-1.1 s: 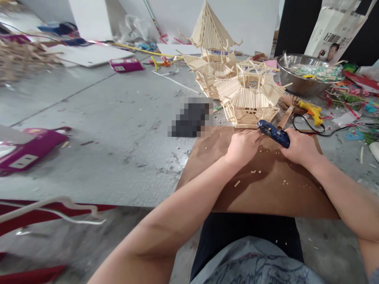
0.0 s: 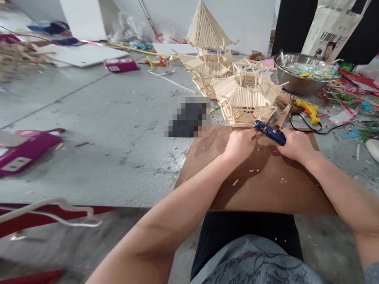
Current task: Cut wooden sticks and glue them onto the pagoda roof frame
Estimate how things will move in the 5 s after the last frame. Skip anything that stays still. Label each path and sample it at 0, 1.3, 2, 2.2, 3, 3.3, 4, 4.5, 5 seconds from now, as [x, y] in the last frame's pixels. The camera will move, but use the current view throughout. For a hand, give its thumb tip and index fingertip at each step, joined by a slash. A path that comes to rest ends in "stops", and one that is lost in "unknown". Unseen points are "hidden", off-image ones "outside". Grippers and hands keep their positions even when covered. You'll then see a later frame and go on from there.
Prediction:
blue-handled cutter: [272, 133] [276, 133] [277, 133] [277, 132] [280, 132] [273, 139] [266, 144] [267, 142] [278, 130]
short wooden stick: hidden hidden hidden hidden [260, 139] [259, 144] hidden hidden [260, 128]
short wooden stick: hidden [255, 138] [242, 137] [240, 138] [256, 135] hidden hidden hidden [258, 130]
left hand: [255, 137]/[258, 138] [253, 140]/[251, 147] [238, 138]/[237, 143] [232, 136]/[232, 139] [263, 138]/[257, 144] [266, 141]/[264, 143] [262, 147]/[264, 144] [267, 145]/[264, 143] [264, 136]/[264, 141]
right hand: [278, 143]/[281, 137] [281, 141]/[283, 132] [281, 140]/[282, 132] [281, 140]/[282, 132] [269, 146]/[276, 129] [265, 154]/[268, 131] [263, 156]/[264, 133] [263, 154]/[265, 131] [272, 144]/[275, 122]

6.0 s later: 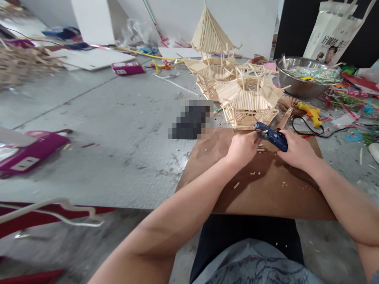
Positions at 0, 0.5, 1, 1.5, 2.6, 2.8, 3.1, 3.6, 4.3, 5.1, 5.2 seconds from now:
blue-handled cutter: [274, 137] [274, 137] [274, 137] [273, 135] [285, 144] [284, 147] stops
short wooden stick: hidden hidden hidden [261, 138] [268, 136] [269, 113] [266, 79] [259, 61] [263, 71] stops
short wooden stick: hidden hidden hidden hidden hidden hidden hidden [245, 53] [247, 70] stops
left hand: [259, 138]/[259, 143] [260, 138]/[259, 142] [261, 138]/[259, 141] [260, 138]/[258, 144] [264, 139]/[266, 143] [267, 120]/[268, 124] [259, 78]/[263, 84] [243, 55]/[244, 60] [239, 71]/[243, 73] stops
right hand: [279, 150]/[277, 135] [278, 149]/[278, 135] [278, 148]/[280, 139] [279, 147]/[282, 140] [279, 133]/[274, 123] [272, 116]/[264, 115] [266, 80]/[263, 82] [261, 63]/[262, 67] [266, 72]/[265, 73] stops

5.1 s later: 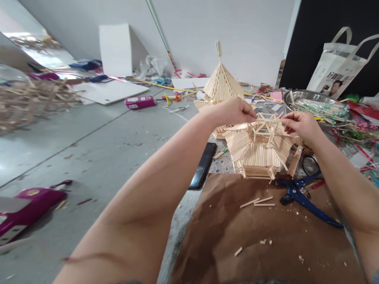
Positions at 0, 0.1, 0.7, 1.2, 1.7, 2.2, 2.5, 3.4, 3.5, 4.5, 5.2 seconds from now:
left hand: [254, 121]/[255, 120] [254, 122]/[255, 120] [257, 121]/[255, 124] [257, 120]/[254, 125] [259, 120]/[253, 125] [260, 120]/[253, 125] [259, 121]/[253, 126] [258, 120]/[251, 125] stops
right hand: [281, 122]/[282, 122] [281, 122]/[282, 122] [279, 124]/[281, 124] [277, 123]/[275, 122] stops

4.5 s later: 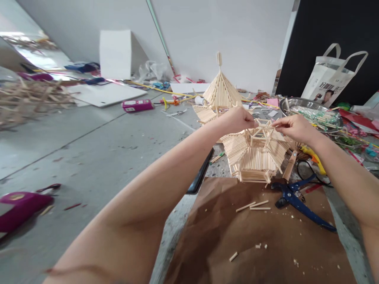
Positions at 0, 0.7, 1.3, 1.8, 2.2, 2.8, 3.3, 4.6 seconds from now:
left hand: [256, 126]/[247, 131] [256, 126]/[246, 132] [252, 129]/[245, 136] [254, 122]/[250, 132] [252, 130]/[252, 132] [256, 129]/[259, 130] [255, 126]/[255, 128] [257, 126]/[255, 131]

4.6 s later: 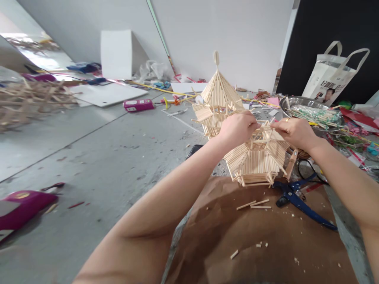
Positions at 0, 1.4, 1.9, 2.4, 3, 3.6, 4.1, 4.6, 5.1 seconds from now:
short wooden stick: hidden hidden hidden [277, 122] [282, 116] [277, 125] [276, 127] [274, 122] [294, 140]
left hand: [257, 124]/[255, 130] [260, 125]/[258, 129] [259, 123]/[257, 129] [198, 97]/[208, 112] [177, 99]/[187, 117] [184, 122]/[192, 122] [197, 126]/[204, 125] [197, 122]/[202, 121] [191, 113]/[204, 115]
right hand: [277, 129]/[269, 127] [277, 129]/[269, 127] [276, 129]/[269, 125] [282, 126]/[277, 122] [283, 125]/[282, 126] [278, 131]/[280, 131] [277, 133]/[278, 134] [274, 128]/[276, 130] [294, 151]/[293, 151]

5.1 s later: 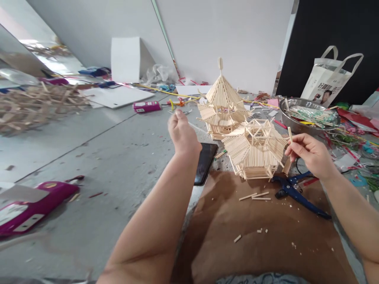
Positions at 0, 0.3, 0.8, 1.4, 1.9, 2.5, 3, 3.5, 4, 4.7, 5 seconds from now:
blue-handled cutter: [293, 189] [293, 189] [293, 189] [293, 189] [293, 189] [293, 189] [293, 189] [293, 189] [295, 182] [328, 164] [341, 174]
short wooden stick: [290, 136] [277, 177] [274, 184] [274, 190] [273, 195] [273, 194] [273, 193] [272, 190] [273, 192] [265, 182] [264, 178]
left hand: [198, 112]/[210, 115] [249, 149]/[261, 154] [280, 184]/[287, 186] [278, 197]/[279, 194] [276, 200]/[272, 203] [276, 201]/[270, 205] [278, 194]/[275, 199] [278, 190]/[276, 193] [277, 197]/[274, 201] [266, 184]/[261, 190] [266, 180]/[260, 188]
right hand: [290, 145]/[289, 145] [279, 182]/[276, 181] [269, 202]/[267, 199] [271, 198]/[274, 202] [274, 202]/[272, 197] [274, 198]/[273, 198] [274, 202]/[275, 181] [277, 200]/[278, 180] [304, 193]/[306, 191] [320, 181]/[319, 175] [330, 189]/[323, 178]

